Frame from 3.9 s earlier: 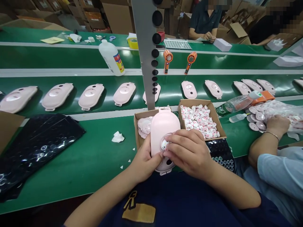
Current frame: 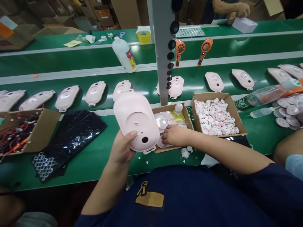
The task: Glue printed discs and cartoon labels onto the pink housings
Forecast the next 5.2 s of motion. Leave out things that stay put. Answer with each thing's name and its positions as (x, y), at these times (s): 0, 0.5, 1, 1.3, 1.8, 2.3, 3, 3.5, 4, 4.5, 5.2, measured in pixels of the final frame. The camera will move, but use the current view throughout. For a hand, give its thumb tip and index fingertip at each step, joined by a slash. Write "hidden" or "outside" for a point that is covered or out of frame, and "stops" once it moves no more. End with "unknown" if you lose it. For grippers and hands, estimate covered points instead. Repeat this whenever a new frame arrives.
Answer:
pink oval housing: (136, 122) (149, 126) (140, 124) (148, 128) (168, 131) (146, 128) (169, 127) (169, 129) (169, 131) (170, 132) (170, 133)
small clear glue bottle: (178, 113) (178, 113) (178, 113) (178, 113) (177, 111) (177, 109) (202, 144) (199, 146) (200, 151) (201, 152) (203, 157)
round floral printed disc: hidden hidden hidden (170, 123) (170, 134) (147, 130) (172, 134) (171, 141) (170, 144) (171, 145) (172, 148)
left hand: (138, 129)/(134, 113) (141, 129)/(147, 117) (134, 128)/(137, 114) (143, 130)/(146, 118) (167, 139)/(171, 124) (145, 133)/(143, 120) (167, 136)/(166, 125) (164, 144)/(168, 133) (164, 146)/(170, 136) (165, 148)/(170, 137) (165, 150)/(170, 137)
right hand: (167, 141)/(167, 143) (169, 138)/(168, 139) (171, 135)/(168, 136) (176, 123)/(171, 123) (184, 151)/(171, 143) (174, 111)/(174, 104) (199, 158)/(198, 142) (200, 148)/(190, 137) (205, 152)/(194, 145) (208, 154)/(195, 145) (210, 159)/(197, 150)

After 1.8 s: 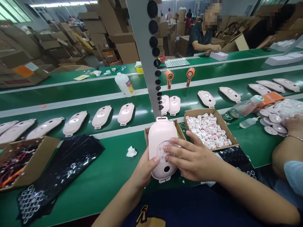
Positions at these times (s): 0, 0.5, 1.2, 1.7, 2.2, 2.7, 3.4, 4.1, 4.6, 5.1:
pink oval housing: (163, 149) (143, 148) (164, 144) (162, 147) (162, 148) (163, 149) (163, 151) (119, 150) (134, 148) (147, 147)
small clear glue bottle: (172, 127) (172, 126) (192, 159) (187, 160) (187, 165) (189, 165) (191, 170) (181, 126) (173, 126) (173, 126)
round floral printed disc: (164, 151) (144, 149) (167, 151) (165, 158) (165, 161) (165, 163) (165, 165) (121, 155) (135, 154) (148, 154)
left hand: (160, 156)/(164, 142) (141, 152)/(140, 140) (161, 153)/(162, 143) (159, 162)/(163, 151) (159, 164)/(164, 154) (159, 166)/(164, 154) (160, 168)/(163, 154) (125, 152)/(121, 141) unknown
right hand: (179, 167)/(166, 161) (169, 128)/(169, 122) (191, 174)/(190, 157) (191, 162)/(180, 152) (194, 166)/(182, 159) (197, 168)/(183, 160) (199, 172)/(184, 164) (180, 130)/(179, 122) (196, 121)/(195, 119) (201, 125)/(198, 124)

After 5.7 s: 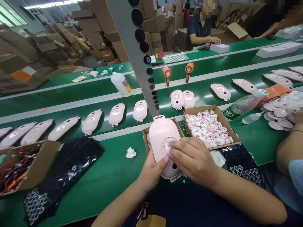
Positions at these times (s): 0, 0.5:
right hand: (173, 155)/(169, 152) (171, 154)/(176, 124)

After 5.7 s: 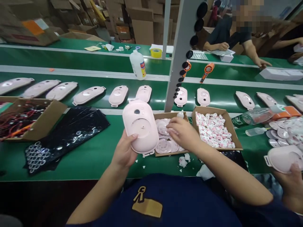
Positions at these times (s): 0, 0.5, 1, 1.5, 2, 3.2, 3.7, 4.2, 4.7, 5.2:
pink oval housing: (141, 127) (148, 127) (148, 126) (167, 133) (169, 134) (169, 126) (166, 125) (175, 143) (173, 134) (138, 127)
round floral printed disc: hidden hidden hidden (174, 134) (177, 137) (177, 129) (171, 130) (184, 147) (173, 141) (137, 132)
left hand: (141, 132)/(136, 120) (144, 133)/(142, 120) (145, 130)/(144, 119) (164, 137)/(163, 125) (168, 139)/(164, 124) (172, 141)/(157, 118) (163, 139)/(156, 115) (122, 149)/(159, 139) (171, 143)/(163, 121) (143, 134)/(125, 113)
right hand: (163, 134)/(163, 128) (161, 133)/(163, 130) (174, 136)/(171, 135) (182, 138)/(176, 139) (184, 143)/(178, 140) (179, 143)/(172, 130) (178, 138)/(189, 116) (203, 132)/(207, 111) (177, 145)/(183, 118) (181, 124)/(183, 114)

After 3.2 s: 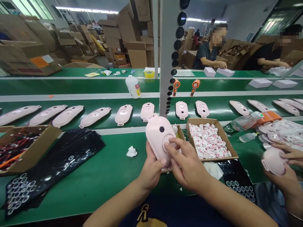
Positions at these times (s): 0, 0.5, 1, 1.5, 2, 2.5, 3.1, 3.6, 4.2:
pink oval housing: (162, 141) (159, 141) (167, 158) (166, 149) (132, 146) (139, 147) (158, 149) (160, 150) (162, 152)
small clear glue bottle: (174, 131) (174, 131) (174, 131) (174, 131) (174, 131) (184, 133) (190, 164) (190, 166) (196, 168)
round floral printed disc: (169, 144) (164, 145) (176, 161) (167, 156) (132, 151) (139, 149) (159, 165) (160, 167) (163, 170)
left hand: (166, 156)/(152, 134) (156, 156)/(150, 132) (116, 171)/(153, 156) (165, 158)/(156, 137) (137, 152)/(120, 133) (138, 153)/(125, 134) (157, 169)/(138, 143) (158, 173)/(140, 143) (160, 176)/(142, 145)
right hand: (173, 158)/(164, 145) (171, 152)/(179, 130) (192, 143)/(195, 123) (170, 160)/(174, 132) (176, 137)/(177, 127) (177, 138)/(178, 129) (198, 167)/(184, 158) (200, 171)/(183, 161) (205, 172)/(188, 163)

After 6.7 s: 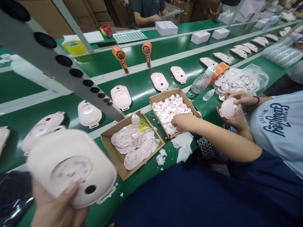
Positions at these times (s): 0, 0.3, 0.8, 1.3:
pink oval housing: (72, 168) (120, 157) (117, 161) (112, 162)
round floral printed disc: (72, 172) (121, 158) (120, 160) (117, 164)
small white cartoon label: hidden (155, 143) (113, 164) (115, 164)
left hand: (94, 172)/(60, 154) (116, 166)/(99, 145) (115, 180)/(107, 149) (112, 186)/(101, 150)
right hand: (179, 127)/(178, 126) (157, 140)/(154, 140) (127, 180)/(113, 174) (131, 164)/(126, 130)

